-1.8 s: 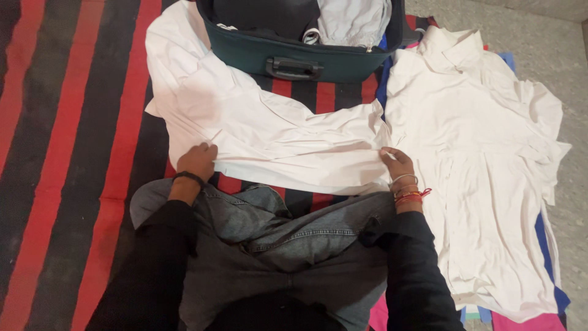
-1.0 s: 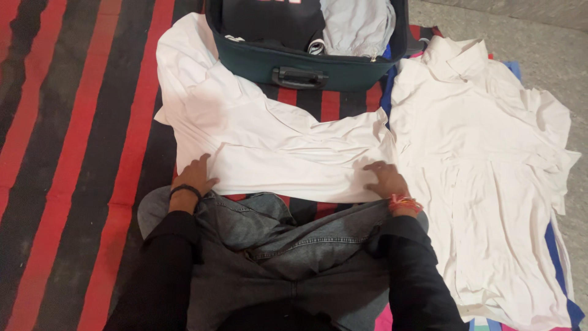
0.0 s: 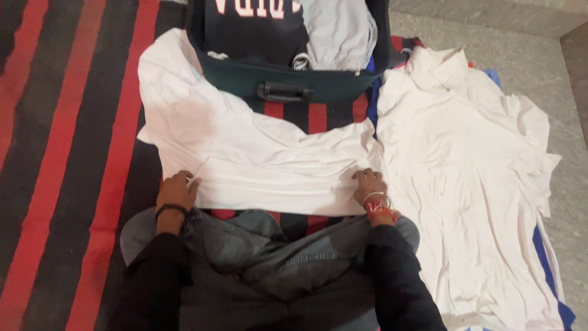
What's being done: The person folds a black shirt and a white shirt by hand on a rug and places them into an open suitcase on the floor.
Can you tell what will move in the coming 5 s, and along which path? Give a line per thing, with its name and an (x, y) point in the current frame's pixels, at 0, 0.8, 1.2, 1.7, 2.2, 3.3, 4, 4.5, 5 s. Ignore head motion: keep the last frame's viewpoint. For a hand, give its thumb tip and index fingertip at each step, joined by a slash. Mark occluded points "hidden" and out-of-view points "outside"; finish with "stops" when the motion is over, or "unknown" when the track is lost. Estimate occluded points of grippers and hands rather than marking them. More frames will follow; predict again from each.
white long-sleeved shirt: (255, 164) (267, 159) (267, 150) (259, 166) (256, 166) (255, 167) (244, 162) (249, 159) (254, 163)
left hand: (197, 180)/(189, 177) (234, 113)/(235, 113) (186, 84)/(191, 79) (165, 152)/(177, 144) (181, 137)/(151, 121) (178, 125)/(161, 109) (96, 49)/(77, 42) (194, 115)/(205, 96) (225, 186)/(231, 173)
right hand: (361, 188)/(354, 178) (358, 123)/(360, 118) (367, 129)/(369, 120) (387, 170)/(380, 168) (326, 193)/(319, 179) (321, 198)/(311, 179) (322, 199)/(312, 182) (313, 202)/(305, 180) (251, 180)/(255, 156)

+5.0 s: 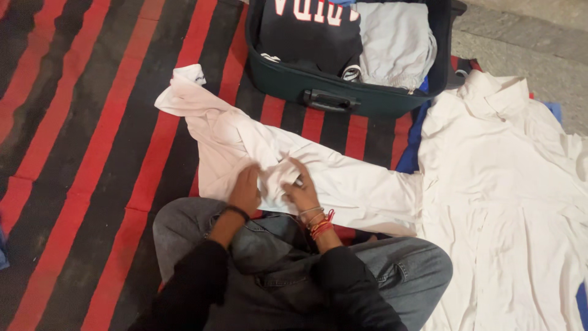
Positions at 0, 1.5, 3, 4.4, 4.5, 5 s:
white long-sleeved shirt: (289, 170) (290, 173) (284, 176) (311, 180) (312, 178) (333, 186)
left hand: (257, 189)/(265, 177) (258, 151)/(253, 137) (158, 135)/(140, 125) (235, 157)/(227, 145) (231, 152)/(222, 140) (297, 188)/(298, 179)
right hand: (285, 188)/(292, 164) (392, 208)/(381, 199) (287, 202)/(285, 172) (269, 199)/(276, 171) (263, 198)/(271, 169) (323, 179)/(330, 172)

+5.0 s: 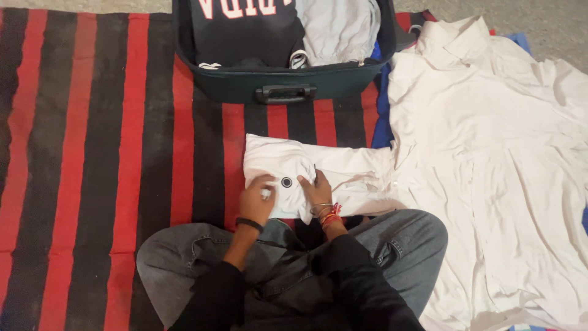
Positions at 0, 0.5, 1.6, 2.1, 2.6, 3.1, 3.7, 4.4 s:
white long-sleeved shirt: (311, 179) (318, 178) (298, 176) (294, 182) (295, 167) (282, 142) (230, 30) (237, 35)
left hand: (274, 191)/(273, 181) (272, 182)/(254, 176) (280, 185)/(261, 173) (273, 194)/(272, 185) (269, 188)/(270, 175) (260, 153)/(258, 127) (207, 34)/outside (223, 82)/(229, 25)
right hand: (299, 175)/(306, 166) (275, 197)/(283, 169) (322, 172)/(340, 156) (310, 187)/(311, 184) (301, 185)/(307, 170) (338, 147)/(328, 129) (262, 57)/(258, 32) (251, 70)/(244, 38)

